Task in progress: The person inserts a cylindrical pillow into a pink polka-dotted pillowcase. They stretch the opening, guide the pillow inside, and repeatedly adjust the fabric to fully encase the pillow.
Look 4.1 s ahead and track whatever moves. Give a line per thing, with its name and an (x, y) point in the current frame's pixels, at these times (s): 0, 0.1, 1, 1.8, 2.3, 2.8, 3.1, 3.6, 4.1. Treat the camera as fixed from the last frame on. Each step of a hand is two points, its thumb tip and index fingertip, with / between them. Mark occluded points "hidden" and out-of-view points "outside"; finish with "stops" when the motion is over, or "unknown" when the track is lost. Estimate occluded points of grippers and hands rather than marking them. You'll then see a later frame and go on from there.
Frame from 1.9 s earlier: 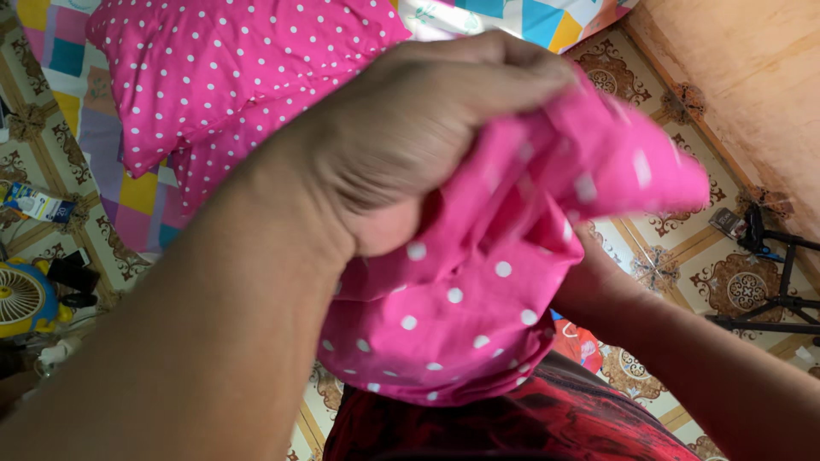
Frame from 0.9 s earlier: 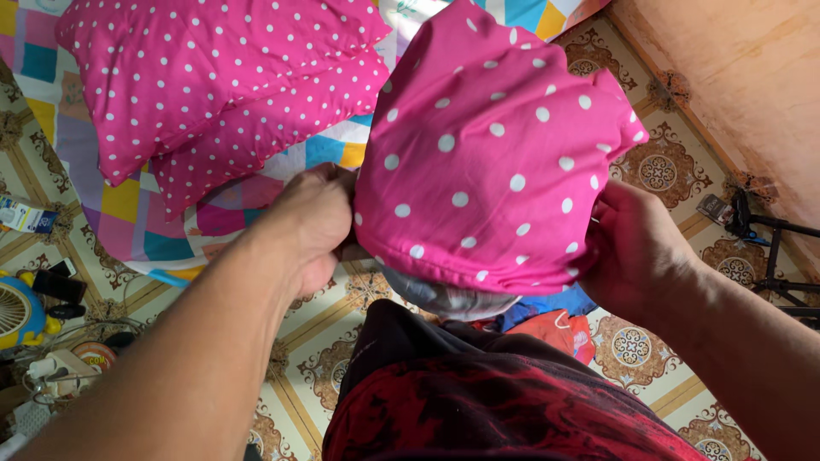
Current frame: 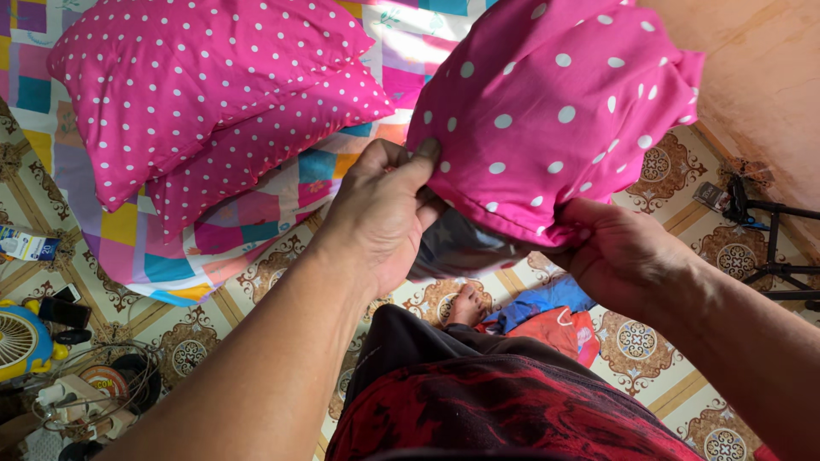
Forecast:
pink polka-dot pillowcase: (551, 115) (555, 114) (540, 90) (635, 99) (609, 86) (684, 140) (615, 98) (554, 121) (511, 150)
stars-and-stripes bolster pillow: (464, 250) (462, 245) (490, 232) (493, 229) (475, 229) (464, 285) (410, 293) (350, 265) (293, 276)
left hand: (432, 149)/(424, 157) (428, 142)/(418, 149) (455, 166)/(444, 147) (498, 256)/(431, 151) (525, 223)/(514, 163) (546, 197)/(517, 157) (568, 237)/(505, 127) (548, 246)/(543, 162) (482, 191)/(461, 195)
right hand: (555, 193)/(549, 194) (559, 211)/(545, 195) (504, 236)/(577, 125) (549, 171)/(561, 185) (594, 149)/(580, 145) (670, 91)/(619, 92) (598, 131)/(620, 110) (562, 145)/(567, 140) (515, 238)/(536, 219)

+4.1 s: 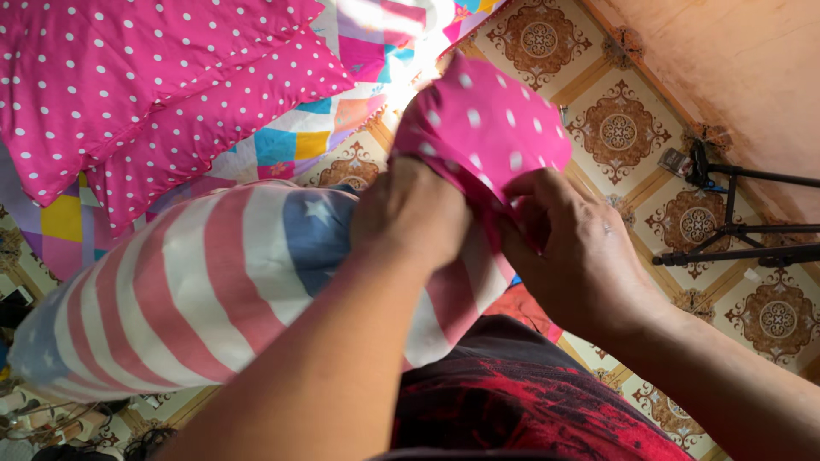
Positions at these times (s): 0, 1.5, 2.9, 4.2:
pink polka-dot pillowcase: (484, 134) (590, 264) (607, 299) (520, 154)
stars-and-stripes bolster pillow: (263, 282) (301, 273) (298, 281) (272, 293)
left hand: (457, 178)/(436, 183) (523, 227)/(491, 199) (516, 301)/(477, 229) (462, 236)/(446, 210)
right hand: (493, 227)/(514, 205) (521, 187)/(550, 182) (471, 217)/(566, 228) (460, 239)/(459, 189)

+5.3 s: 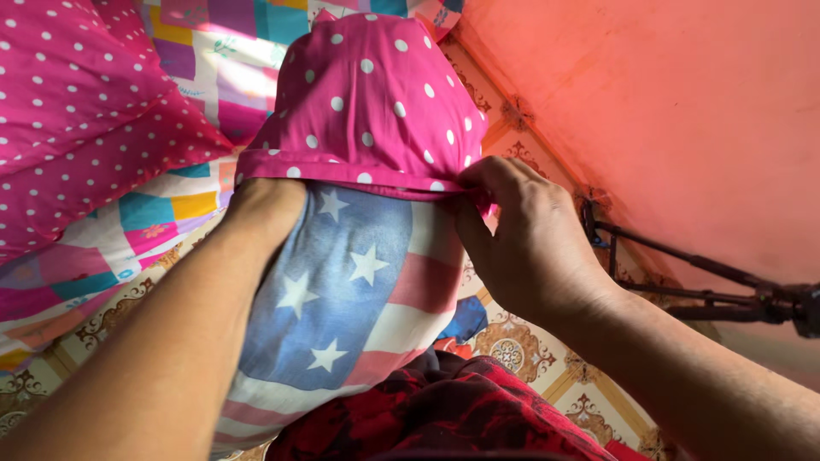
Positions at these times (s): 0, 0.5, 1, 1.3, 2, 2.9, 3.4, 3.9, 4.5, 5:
pink polka-dot pillowcase: (365, 113) (400, 121) (448, 106) (477, 126) (427, 141) (406, 103) (416, 106) (411, 124) (399, 117) (454, 155)
stars-and-stripes bolster pillow: (340, 295) (363, 293) (375, 300) (404, 319) (395, 313) (406, 295) (415, 306) (418, 302) (407, 296) (407, 326)
left hand: (311, 135)/(294, 111) (353, 126)/(327, 100) (428, 155)/(406, 125) (483, 244)/(433, 195) (434, 218)/(370, 201) (401, 175)/(348, 166) (392, 192)/(371, 215) (387, 175)/(365, 161) (359, 159)/(330, 142) (400, 188)/(388, 168)
right hand: (456, 206)/(464, 179) (427, 261)/(446, 201) (471, 223)/(484, 217) (509, 243)/(478, 222) (479, 222)/(526, 212) (466, 190)/(459, 161) (475, 216)/(441, 156) (529, 191)/(538, 164) (531, 219)/(519, 220) (527, 328)/(546, 329)

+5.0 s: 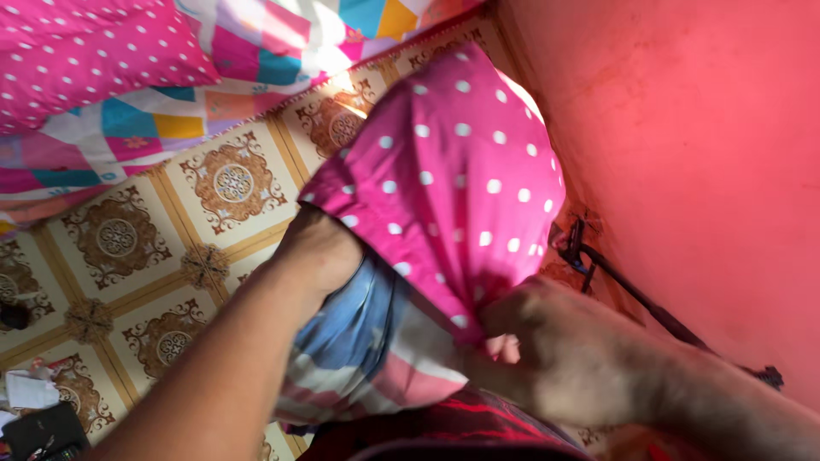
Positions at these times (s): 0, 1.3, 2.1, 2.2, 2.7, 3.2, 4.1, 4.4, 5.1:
pink polka-dot pillowcase: (448, 179) (440, 73) (387, 126) (379, 112) (361, 117) (393, 115) (287, 155) (329, 123) (314, 141)
stars-and-stripes bolster pillow: (365, 333) (387, 316) (375, 316) (368, 308) (342, 308) (342, 311) (248, 346) (258, 335) (289, 336)
left hand: (390, 195)/(386, 167) (414, 228)/(390, 220) (417, 193)/(372, 172) (395, 178)/(356, 159) (349, 182)/(305, 154) (414, 291)/(326, 182) (396, 258)/(322, 189) (414, 255)/(392, 220) (345, 165)/(323, 92)
right hand: (473, 375)/(494, 379) (366, 207)/(401, 129) (443, 264)/(467, 193) (442, 249)/(488, 163) (396, 210)/(421, 147) (393, 203)/(420, 143) (335, 194)/(305, 120) (315, 202)/(293, 186) (370, 269)/(398, 162)

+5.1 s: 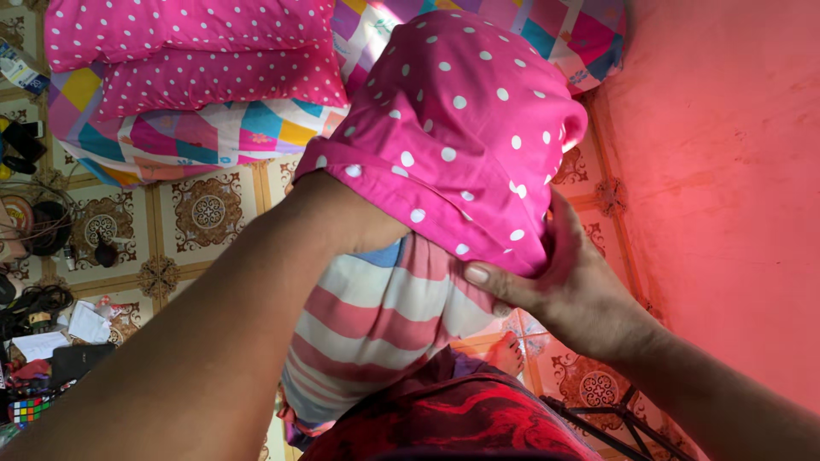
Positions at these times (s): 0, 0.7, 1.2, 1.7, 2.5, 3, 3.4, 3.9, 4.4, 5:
pink polka-dot pillowcase: (455, 141) (489, 116) (519, 118) (552, 102) (550, 109) (546, 129) (491, 145) (470, 157) (439, 154) (575, 273)
stars-and-stripes bolster pillow: (372, 314) (392, 307) (416, 300) (435, 255) (335, 236) (295, 326) (287, 331) (282, 356) (290, 324) (339, 330)
left hand: (477, 171)/(474, 98) (463, 188)/(424, 108) (459, 239)/(405, 140) (474, 260)/(384, 154) (486, 225)/(481, 139) (495, 285)/(473, 248) (455, 268)/(454, 255) (466, 264)/(448, 236) (442, 266)/(431, 239) (491, 293)/(491, 258)
right hand: (475, 275)/(520, 182) (493, 229)/(499, 231) (501, 253)/(511, 251) (502, 226)/(524, 238) (576, 185)/(605, 172) (435, 211)/(433, 219) (465, 192)/(484, 166) (414, 278)/(416, 267) (456, 175)/(488, 161) (470, 226)/(484, 220)

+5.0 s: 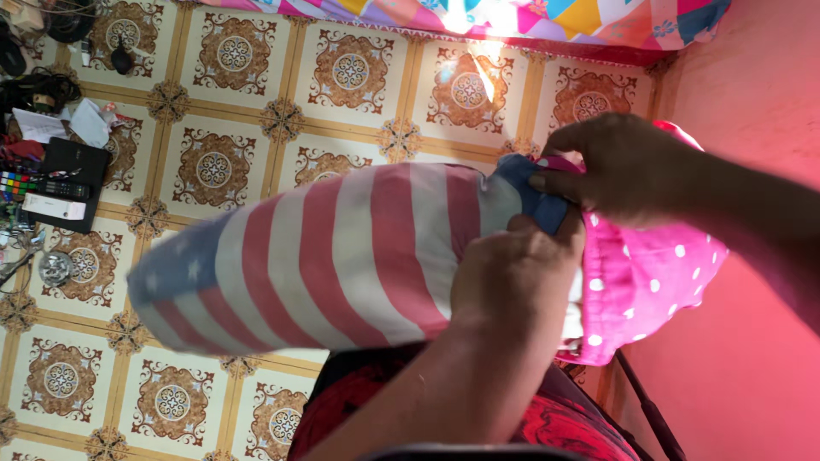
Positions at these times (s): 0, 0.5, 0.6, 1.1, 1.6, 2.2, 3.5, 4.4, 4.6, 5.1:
pink polka-dot pillowcase: (641, 262) (685, 196) (699, 178) (775, 181) (568, 155) (612, 187) (612, 150) (465, 85) (491, 108) (515, 189)
stars-and-stripes bolster pillow: (372, 256) (437, 238) (451, 230) (442, 230) (371, 296) (304, 234) (326, 241) (336, 265) (267, 264) (280, 263)
left hand: (547, 260)/(558, 224) (455, 184)/(444, 169) (461, 201)/(451, 174) (479, 153)/(475, 120) (517, 253)/(465, 184) (541, 260)/(511, 257) (565, 291)/(533, 176) (425, 136)/(409, 138) (425, 139)/(404, 121) (501, 239)/(492, 225)
right hand: (540, 184)/(553, 180) (531, 212)/(533, 187) (534, 212)/(538, 184) (593, 111)/(632, 115) (569, 179)/(560, 194) (552, 220)/(532, 212) (604, 194)/(602, 193) (526, 219)/(528, 213) (479, 253)/(450, 257) (528, 170)/(543, 175)

